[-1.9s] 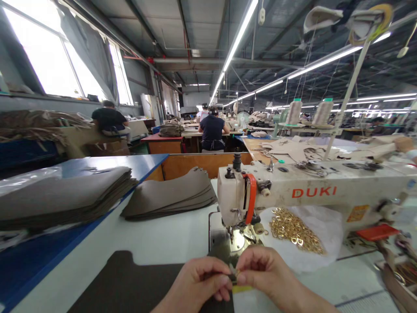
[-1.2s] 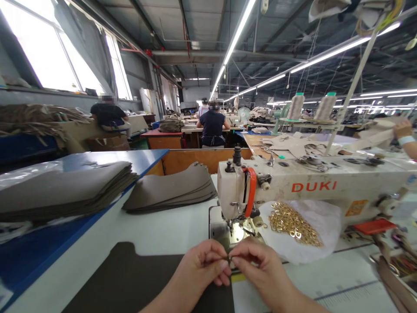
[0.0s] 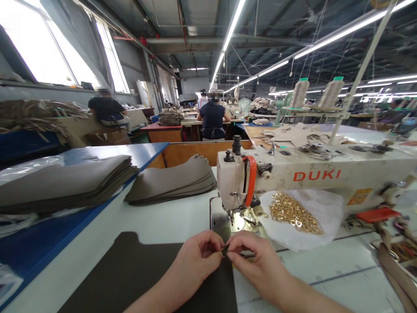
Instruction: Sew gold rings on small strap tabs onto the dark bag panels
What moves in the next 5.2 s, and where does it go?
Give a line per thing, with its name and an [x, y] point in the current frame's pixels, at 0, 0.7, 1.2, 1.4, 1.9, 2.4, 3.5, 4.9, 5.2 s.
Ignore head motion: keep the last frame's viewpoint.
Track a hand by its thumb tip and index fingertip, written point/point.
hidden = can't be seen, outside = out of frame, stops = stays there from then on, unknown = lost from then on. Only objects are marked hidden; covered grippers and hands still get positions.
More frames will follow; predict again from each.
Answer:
dark bag panel: [147, 276] [147, 276] [147, 276] [147, 276] [147, 276] [147, 276] [147, 276] [162, 280] [162, 278]
small dark strap tab: [226, 250] [227, 248] [229, 252] [235, 253] [229, 251] [230, 243] [230, 247] [229, 251] [228, 250]
left hand: [219, 257]/[219, 255] [225, 252]/[220, 250] [225, 256]/[222, 255] [216, 248]/[220, 241] [219, 256]/[227, 254] [223, 245]/[226, 256] stops
right hand: [231, 255]/[230, 258] [230, 253]/[230, 253] [233, 254]/[233, 262] [239, 256]/[242, 260] [232, 250]/[230, 256] [236, 241]/[231, 247] [236, 253]/[235, 257] [234, 279]/[232, 274] [232, 280]/[231, 280]

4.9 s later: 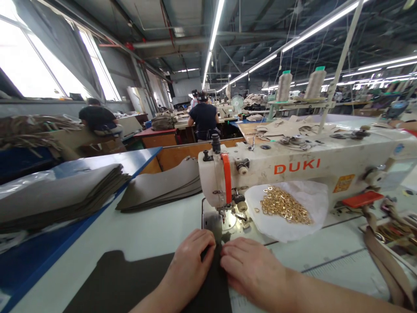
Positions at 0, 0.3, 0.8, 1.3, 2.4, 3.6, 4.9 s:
dark bag panel: [150, 285] [150, 282] [150, 282] [145, 287] [152, 273] [166, 248] [168, 249]
small dark strap tab: [219, 250] [218, 249] [218, 249] [218, 246] [221, 237] [223, 220] [222, 225]
left hand: [211, 245]/[216, 254] [212, 244]/[217, 253] [214, 243]/[219, 253] [213, 243]/[218, 253] [213, 242]/[224, 243] [218, 220]/[225, 222] [214, 230]/[224, 224]
right hand: [224, 277]/[222, 272] [223, 277]/[222, 278] [224, 277]/[222, 279] [224, 270]/[218, 262] [227, 260]/[224, 256] [230, 238]/[226, 233] [227, 247]/[225, 244]

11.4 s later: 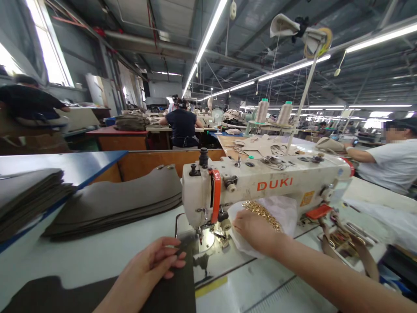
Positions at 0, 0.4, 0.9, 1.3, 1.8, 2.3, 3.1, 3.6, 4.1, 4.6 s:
small dark strap tab: [180, 250] [180, 254] [182, 267] [183, 270] [186, 270] [188, 285] [181, 282] [186, 283] [187, 276] [187, 273]
gold D-ring: hidden [237, 223] [220, 262] [194, 264] [192, 267] [185, 283] [187, 278] [183, 277] [183, 274] [183, 272]
left hand: [178, 256]/[178, 247] [179, 262]/[179, 253] [179, 272]/[183, 271] [179, 276]/[183, 272] [181, 274]/[186, 275] [184, 290]/[183, 285] [190, 277]/[185, 276] [177, 290]/[179, 286] [184, 285]/[175, 284] [184, 277]/[179, 274]
right hand: [240, 227]/[240, 233] [241, 226]/[236, 232] [219, 260]/[220, 261] [198, 273]/[195, 259] [194, 273]/[192, 265] [184, 291]/[191, 280] [183, 278]/[188, 274] [186, 301]/[186, 286] [193, 275]/[194, 282] [189, 279]/[191, 273]

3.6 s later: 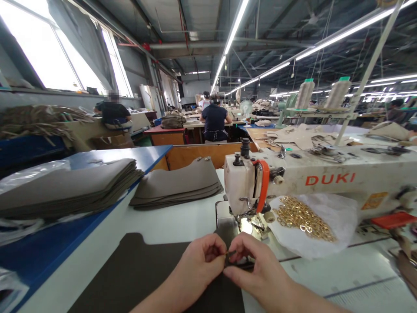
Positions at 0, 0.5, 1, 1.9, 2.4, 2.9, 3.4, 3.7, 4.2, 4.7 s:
dark bag panel: [158, 276] [158, 276] [158, 276] [158, 276] [158, 276] [158, 276] [158, 276] [158, 276] [161, 286] [160, 288]
small dark strap tab: [230, 259] [231, 253] [231, 251] [236, 252] [238, 249] [240, 247] [239, 250] [239, 250] [242, 257] [240, 258]
left hand: [223, 263]/[224, 260] [230, 260]/[222, 258] [229, 254]/[224, 250] [220, 265]/[226, 249] [233, 252]/[238, 261] [233, 251]/[238, 260] [234, 251]/[239, 261] [235, 251]/[239, 261] [235, 249]/[240, 259] [238, 248]/[241, 259]
right hand: [231, 274]/[232, 262] [237, 254]/[238, 260] [234, 257]/[235, 252] [245, 255]/[242, 259] [240, 250]/[243, 255] [246, 250]/[243, 255] [244, 256]/[247, 264] [247, 259]/[247, 264] [248, 296]/[249, 289] [244, 290]/[240, 288]

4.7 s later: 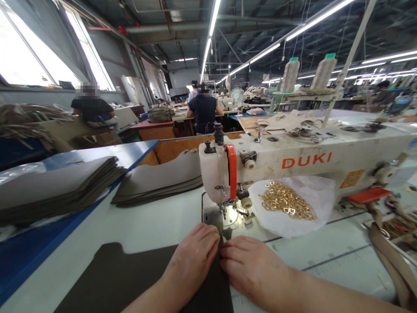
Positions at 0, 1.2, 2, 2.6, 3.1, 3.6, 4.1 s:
dark bag panel: [146, 281] [150, 273] [165, 251] [165, 253] [162, 260] [163, 255] [162, 254]
small dark strap tab: [221, 246] [222, 232] [224, 214] [224, 215] [223, 221] stops
left hand: [218, 237]/[222, 246] [214, 232]/[225, 238] [221, 211]/[226, 218] [220, 213]/[226, 217] [216, 229]/[226, 221] stops
right hand: [224, 274]/[221, 273] [227, 256]/[226, 253] [231, 232]/[229, 231] [231, 234]/[227, 229] [231, 244]/[224, 238] [229, 241]/[225, 236] [230, 238]/[225, 234]

